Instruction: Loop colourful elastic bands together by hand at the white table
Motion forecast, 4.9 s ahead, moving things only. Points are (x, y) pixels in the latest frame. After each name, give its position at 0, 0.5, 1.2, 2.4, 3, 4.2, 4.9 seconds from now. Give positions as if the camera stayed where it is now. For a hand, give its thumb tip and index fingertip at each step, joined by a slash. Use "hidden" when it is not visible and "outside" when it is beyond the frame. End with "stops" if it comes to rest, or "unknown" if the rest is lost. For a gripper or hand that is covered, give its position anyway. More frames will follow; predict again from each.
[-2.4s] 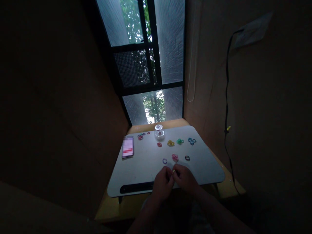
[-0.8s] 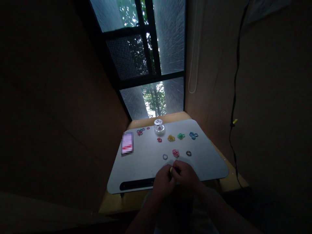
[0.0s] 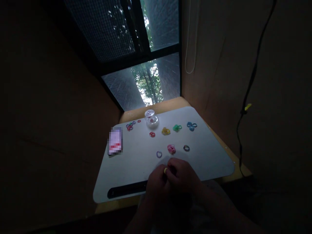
left hand: (170, 175)/(171, 176) (170, 177)/(173, 176) (168, 169)/(172, 176) unknown

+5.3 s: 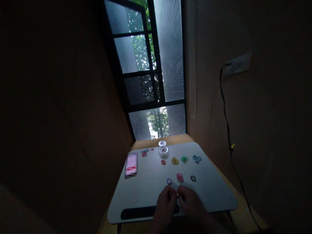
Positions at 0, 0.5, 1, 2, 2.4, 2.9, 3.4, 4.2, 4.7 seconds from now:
left hand: (177, 192)/(175, 197) (177, 193)/(176, 197) (177, 196)/(177, 200) (176, 196)/(177, 198) (176, 195)/(177, 199) (177, 196)/(178, 200) (181, 199)/(179, 202) (180, 192)/(176, 197) (178, 191)/(176, 196)

